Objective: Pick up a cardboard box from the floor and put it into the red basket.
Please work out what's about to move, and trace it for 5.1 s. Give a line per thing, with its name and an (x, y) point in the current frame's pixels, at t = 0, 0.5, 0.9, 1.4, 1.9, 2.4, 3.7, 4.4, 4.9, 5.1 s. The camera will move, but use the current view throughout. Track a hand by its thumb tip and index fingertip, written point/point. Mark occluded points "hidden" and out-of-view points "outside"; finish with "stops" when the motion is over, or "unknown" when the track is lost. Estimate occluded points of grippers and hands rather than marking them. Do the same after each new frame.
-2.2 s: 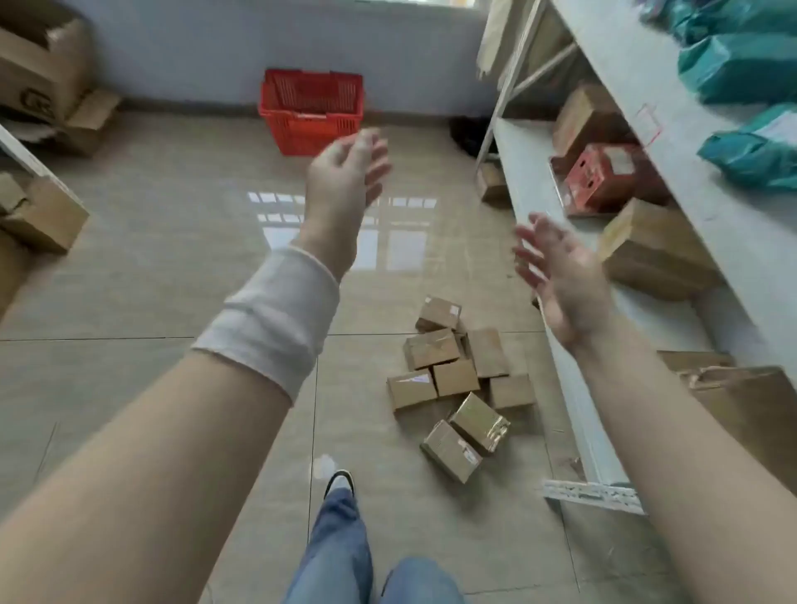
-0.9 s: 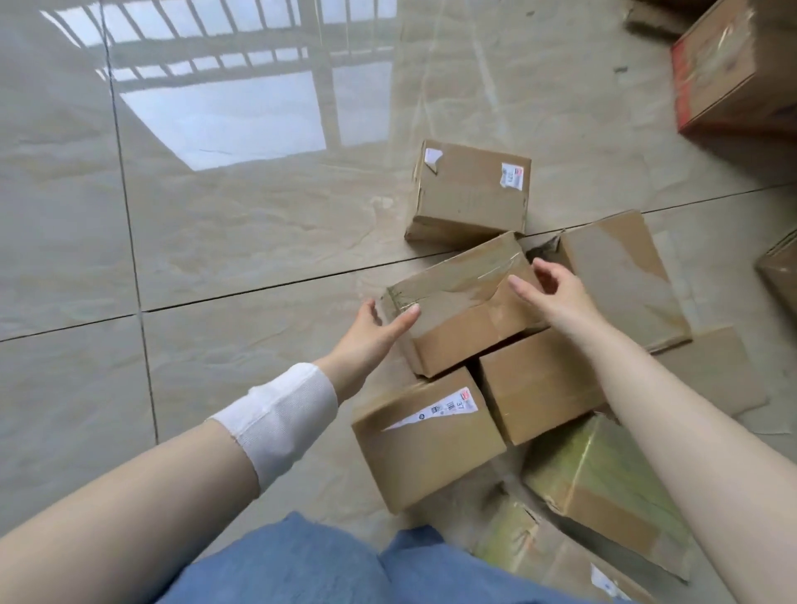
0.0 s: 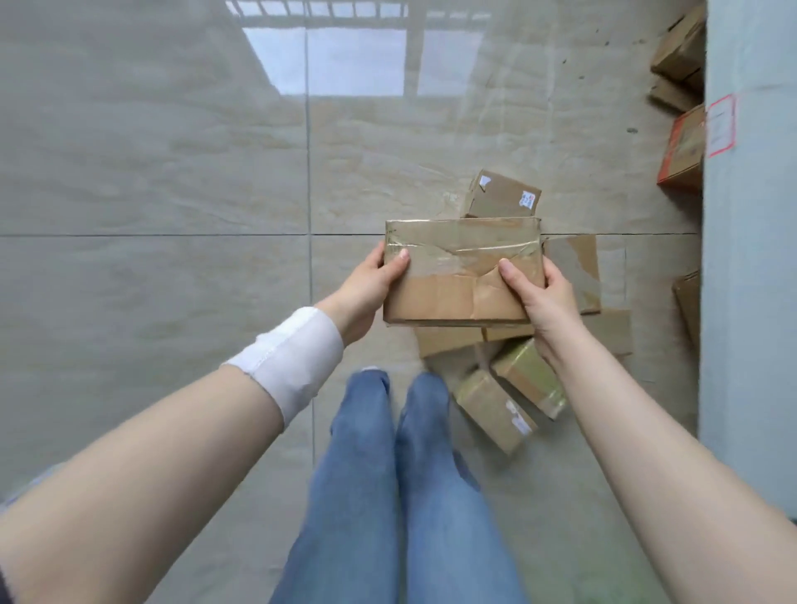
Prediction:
brown cardboard box with clear tape: (463, 270) (221, 249) outside outside outside outside outside outside outside outside
left hand: (407, 258)/(413, 246) (29, 214)/(75, 210) outside unknown
right hand: (493, 261)/(505, 253) (171, 169)/(352, 156) outside outside outside outside outside outside outside outside

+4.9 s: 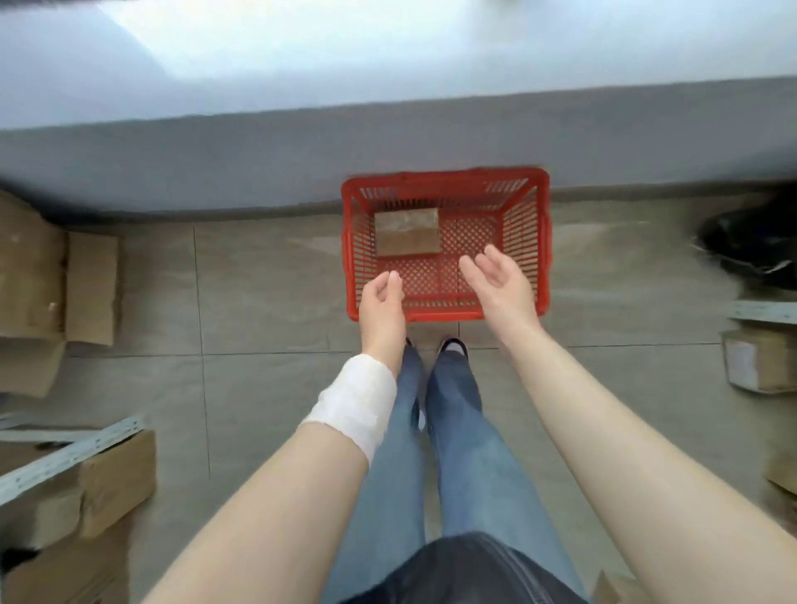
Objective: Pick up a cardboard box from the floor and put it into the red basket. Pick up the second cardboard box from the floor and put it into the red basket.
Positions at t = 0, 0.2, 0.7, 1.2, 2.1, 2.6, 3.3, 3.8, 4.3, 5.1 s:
left hand: (395, 276)/(393, 275) (416, 313)/(414, 304) (617, 592)/(599, 545) outside outside outside outside outside outside outside
right hand: (458, 260)/(482, 247) (482, 326)/(505, 305) outside outside outside outside outside outside outside outside

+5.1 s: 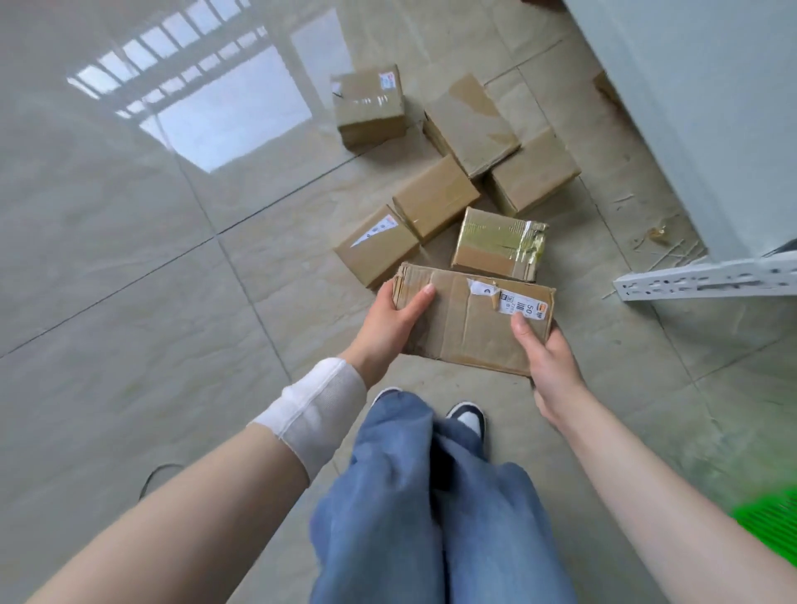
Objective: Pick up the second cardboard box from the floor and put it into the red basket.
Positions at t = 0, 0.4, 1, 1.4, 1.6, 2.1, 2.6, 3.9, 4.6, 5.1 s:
cardboard box with torn white label: (473, 319) (192, 286) outside outside outside outside outside outside outside outside
left hand: (432, 286)/(421, 281) outside unknown
right hand: (511, 313)/(511, 302) (94, 188)/(268, 195) unknown

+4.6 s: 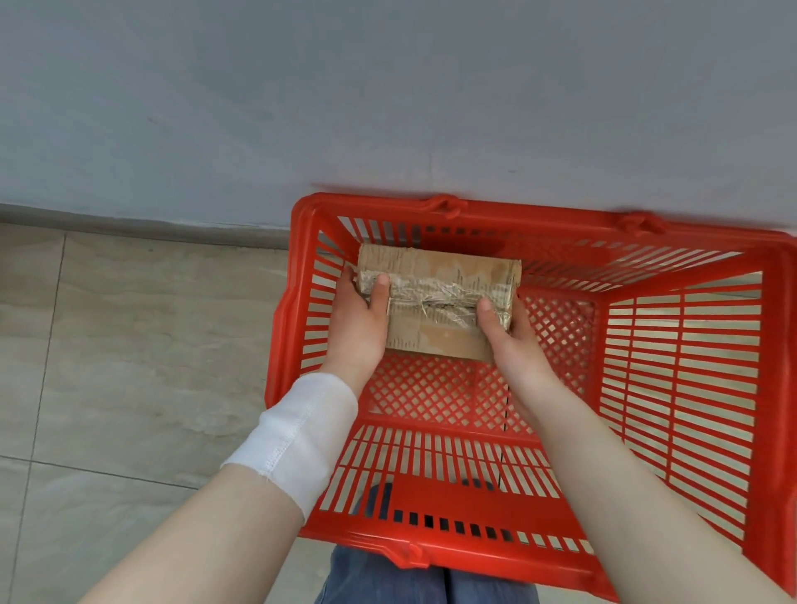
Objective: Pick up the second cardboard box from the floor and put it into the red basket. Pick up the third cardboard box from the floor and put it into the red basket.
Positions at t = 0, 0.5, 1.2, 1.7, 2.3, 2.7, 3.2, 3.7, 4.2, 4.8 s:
left hand: (383, 271)/(362, 260) (360, 358)/(362, 353) unknown
right hand: (476, 290)/(501, 281) (686, 438)/(643, 390) unknown

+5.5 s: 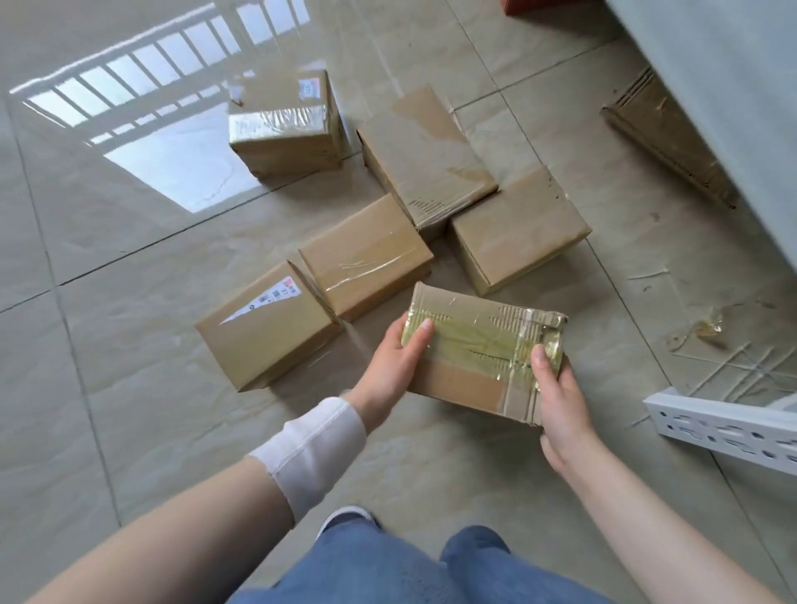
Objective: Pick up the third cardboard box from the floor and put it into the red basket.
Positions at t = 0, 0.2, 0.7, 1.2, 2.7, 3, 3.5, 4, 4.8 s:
cardboard box with yellow tape: (483, 354) (543, 378) hidden hidden hidden outside outside outside outside
left hand: (431, 322)/(437, 318) (447, 321)/(465, 322) unknown
right hand: (533, 343)/(531, 332) (646, 362)/(630, 334) unknown

